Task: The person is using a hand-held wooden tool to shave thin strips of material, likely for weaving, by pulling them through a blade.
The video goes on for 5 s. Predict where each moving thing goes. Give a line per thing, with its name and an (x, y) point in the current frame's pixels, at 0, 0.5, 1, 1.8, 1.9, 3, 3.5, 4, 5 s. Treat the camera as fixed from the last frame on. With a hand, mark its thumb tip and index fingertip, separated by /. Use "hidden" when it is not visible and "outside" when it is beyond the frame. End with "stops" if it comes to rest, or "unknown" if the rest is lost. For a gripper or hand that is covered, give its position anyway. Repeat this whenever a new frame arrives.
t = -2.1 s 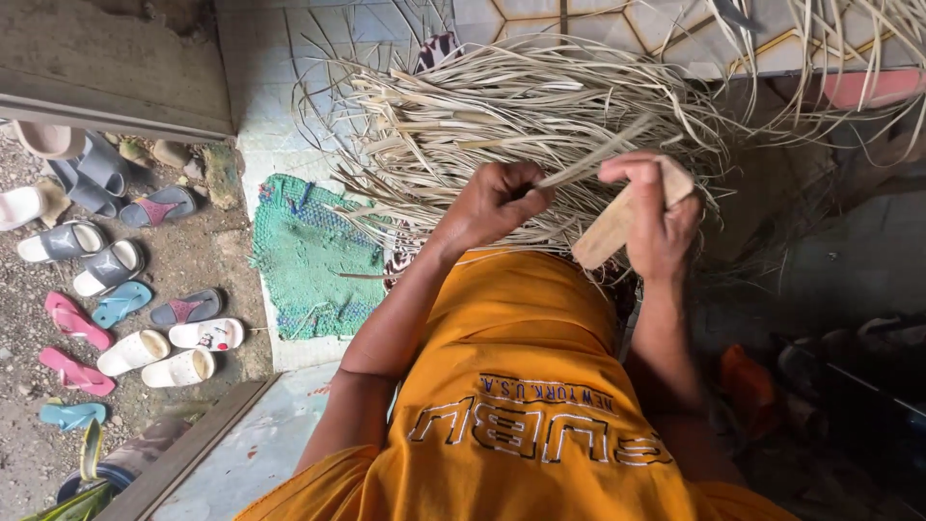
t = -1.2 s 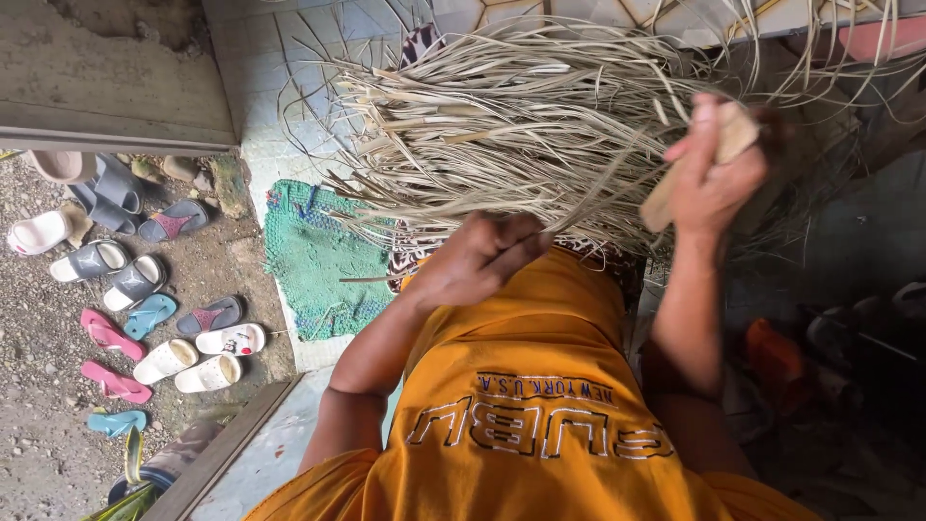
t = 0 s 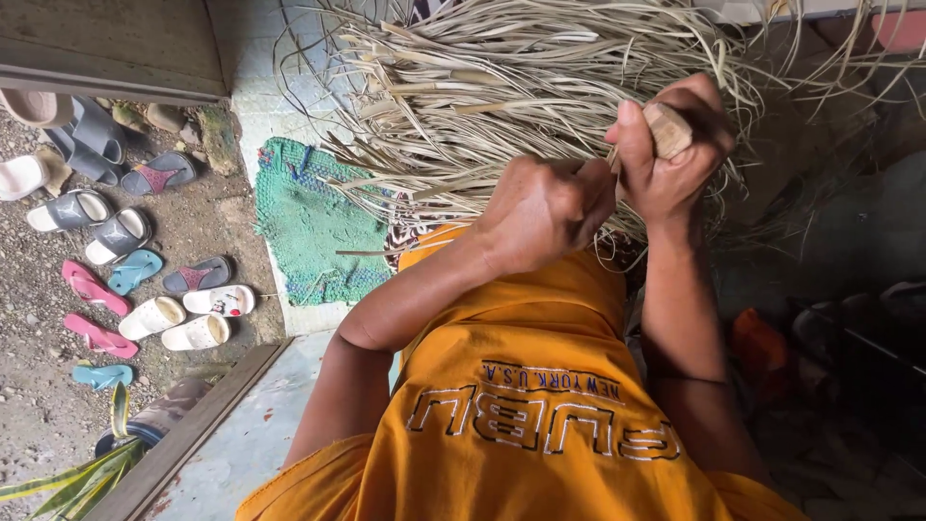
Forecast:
flat wooden scraper: (663, 136) (734, 133) (613, 205) (750, 163) (751, 162) (629, 188) (842, 133) (581, 175) (590, 180)
thin dried leaf strip: (613, 159) (626, 151) (587, 184) (612, 146) (612, 148) (587, 204) (641, 131) (545, 175) (555, 182)
left hand: (603, 198)/(590, 202) (529, 225)/(525, 246) (573, 204)/(535, 227) (454, 177)/(443, 196) (450, 177)/(442, 195) (579, 245)/(550, 249) (445, 202)/(437, 228) (552, 214)/(511, 230) (554, 207)/(519, 225)
right hand: (627, 98)/(622, 136) (766, 65)/(750, 66) (594, 148)/(598, 157) (775, 81)/(748, 122) (775, 82)/(747, 125) (594, 147)/(598, 182) (898, 54)/(854, 95) (545, 145)/(563, 169) (561, 151)/(574, 174)

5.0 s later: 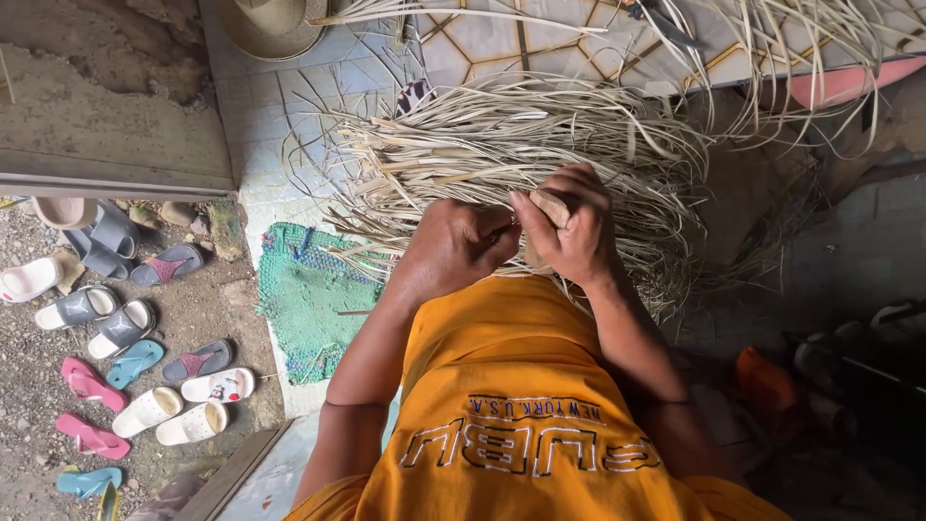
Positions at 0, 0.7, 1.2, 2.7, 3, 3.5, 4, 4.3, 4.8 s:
flat wooden scraper: (547, 214) (690, 200) (713, 201) (744, 178) (652, 237) (572, 240) (574, 234) (600, 214) (616, 213)
thin dried leaf strip: (515, 217) (550, 187) (553, 188) (598, 178) (514, 138) (546, 158) (565, 165) (588, 189) (628, 216)
left hand: (514, 237)/(486, 254) (397, 210)/(407, 211) (384, 210)/(395, 208) (355, 200)/(379, 217) (502, 206)/(509, 196) (526, 214)/(532, 200) (538, 223)/(540, 209) (570, 262)/(569, 240) (591, 289)/(593, 272)
right hand: (519, 192)/(534, 211) (699, 131)/(683, 164) (720, 131)/(704, 168) (783, 135)/(756, 145) (669, 181)/(643, 198) (549, 186)/(553, 176) (560, 183)/(561, 177) (601, 177)/(589, 170) (659, 157)/(646, 148)

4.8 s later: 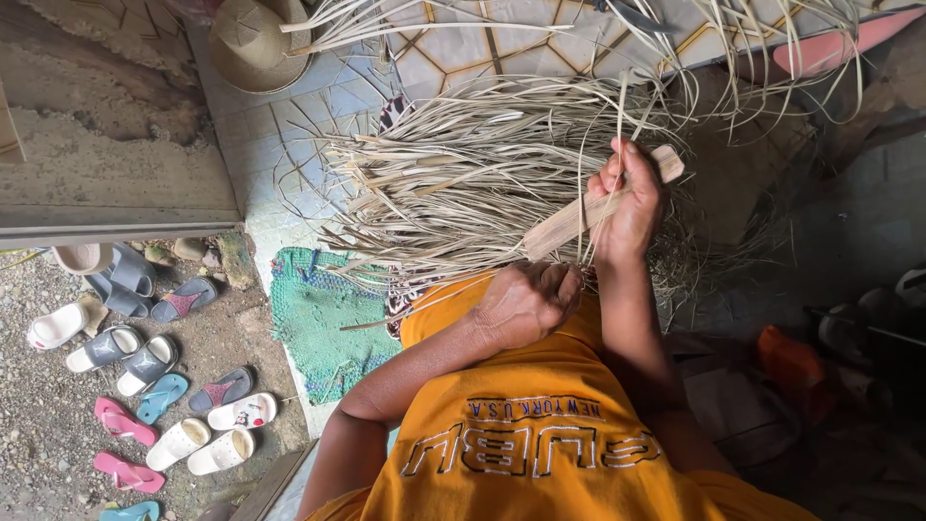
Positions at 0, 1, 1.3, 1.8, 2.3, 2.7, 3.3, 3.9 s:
flat wooden scraper: (596, 207) (633, 179) (648, 170) (679, 159) (690, 186) (518, 234) (531, 224) (634, 163)
thin dried leaf strip: (605, 210) (620, 243) (606, 244) (578, 234) (485, 207) (484, 207) (503, 224) (481, 222)
left hand: (573, 286)/(574, 269) (569, 336)/(546, 346) (535, 337)/(525, 348) (444, 337)/(448, 344) (424, 253)/(425, 265) (470, 244)/(459, 260) (494, 247)/(479, 267) (285, 342)/(285, 363)
right hand: (632, 147)/(619, 140) (678, 125)/(670, 117) (695, 116)/(688, 108) (734, 106)/(730, 98) (722, 133)/(700, 134) (492, 190)/(492, 217) (508, 172)/(526, 204) (646, 94)/(629, 137)

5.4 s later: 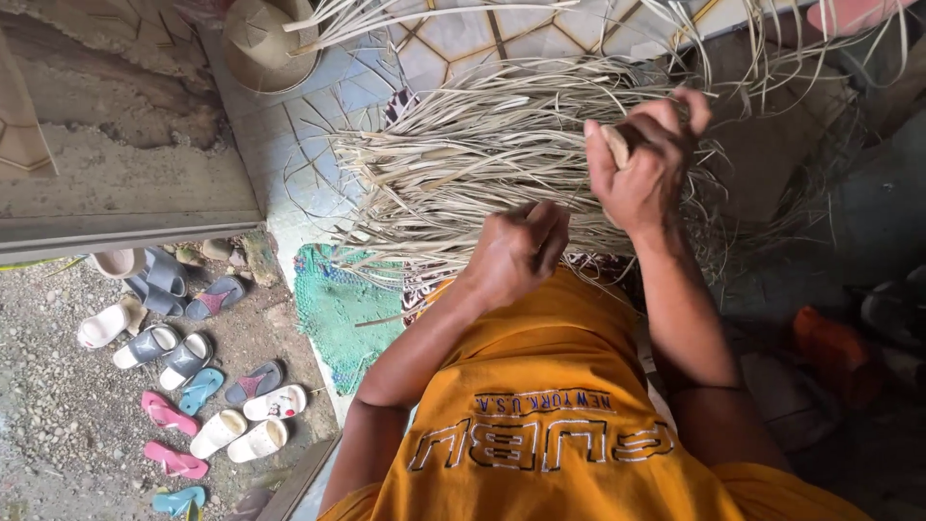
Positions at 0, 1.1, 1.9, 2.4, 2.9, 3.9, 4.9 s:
flat wooden scraper: (618, 149) (686, 112) (572, 229) (635, 202) (675, 179) (616, 206) (686, 148)
thin dried leaf strip: (579, 188) (557, 224) (555, 192) (602, 218) (607, 223) (624, 165) (640, 229)
left hand: (558, 231)/(556, 235) (520, 263)/(527, 270) (552, 212)/(548, 213) (564, 277)/(558, 271) (534, 300)/(517, 317) (595, 256)/(593, 241) (559, 330)/(561, 331)
right hand: (594, 118)/(605, 148) (665, 73)/(670, 119) (558, 187)/(550, 179) (652, 146)/(635, 141) (709, 125)/(692, 119) (621, 160)/(610, 155) (740, 90)/(737, 83)

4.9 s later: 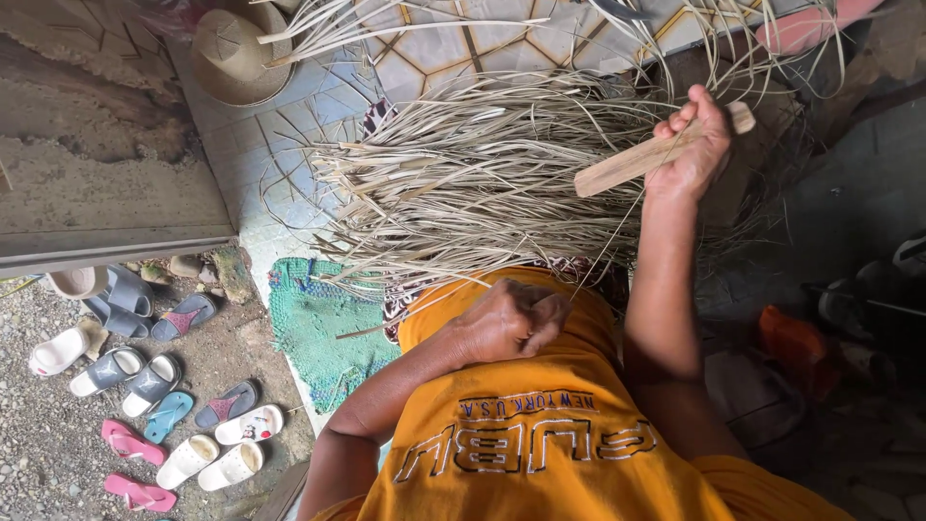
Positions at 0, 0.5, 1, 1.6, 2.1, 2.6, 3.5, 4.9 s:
flat wooden scraper: (660, 151) (805, 150) (723, 165) (582, 190) (783, 152) (864, 177) (631, 141) (734, 150)
thin dried leaf strip: (619, 229) (648, 234) (678, 192) (550, 198) (657, 174) (638, 143) (525, 183) (559, 172)
left hand: (545, 329)/(547, 330) (493, 323)/(491, 331) (442, 241)/(443, 248) (555, 230)/(539, 239) (445, 266)/(434, 286) (427, 223)/(442, 233) (400, 254)/(423, 248) (391, 232)/(401, 233)
right hand: (708, 95)/(705, 89) (891, 99)/(889, 100) outside/(919, 131) (553, 159)/(569, 180) (810, 79)/(807, 109) (895, 116)/(880, 89) (654, 73)/(633, 117) (753, 93)/(741, 96)

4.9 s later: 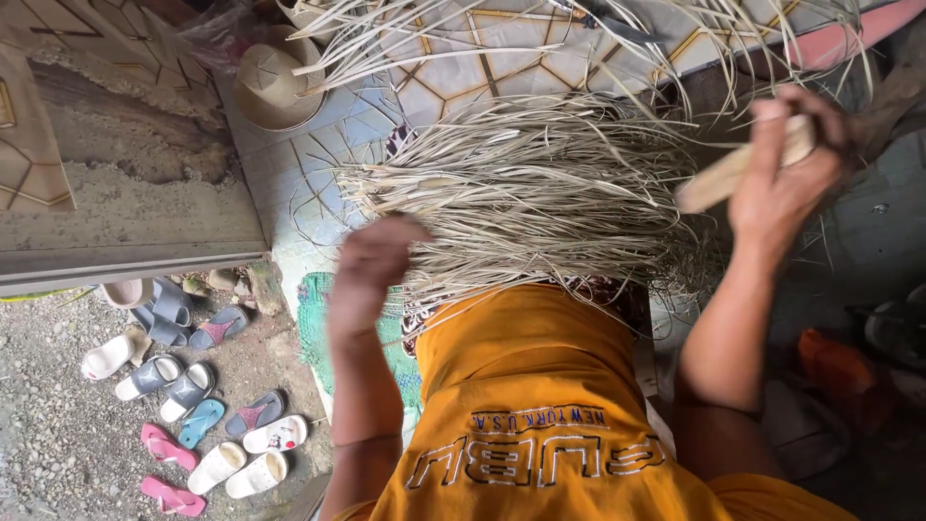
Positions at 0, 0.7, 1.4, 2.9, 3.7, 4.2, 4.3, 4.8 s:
flat wooden scraper: (744, 165) (685, 170) (608, 184) (606, 254) (669, 215) (685, 229) (636, 253) (611, 239)
thin dried leaf strip: (564, 188) (526, 194) (582, 198) (566, 198) (601, 235) (600, 210) (579, 223) (626, 177)
left hand: (405, 245)/(414, 246) (375, 245)/(374, 274) (573, 218)/(572, 218) (550, 241)/(556, 251) (519, 311)/(522, 316) (516, 289)/(518, 302) (536, 274)/(539, 284) (585, 277)/(585, 270)
right hand: (760, 109)/(749, 112) (688, 106)/(689, 141) (585, 152)/(607, 184) (573, 222)/(572, 212) (680, 163)/(666, 158) (700, 149)/(681, 146) (631, 185)/(620, 174) (616, 196)/(603, 192)

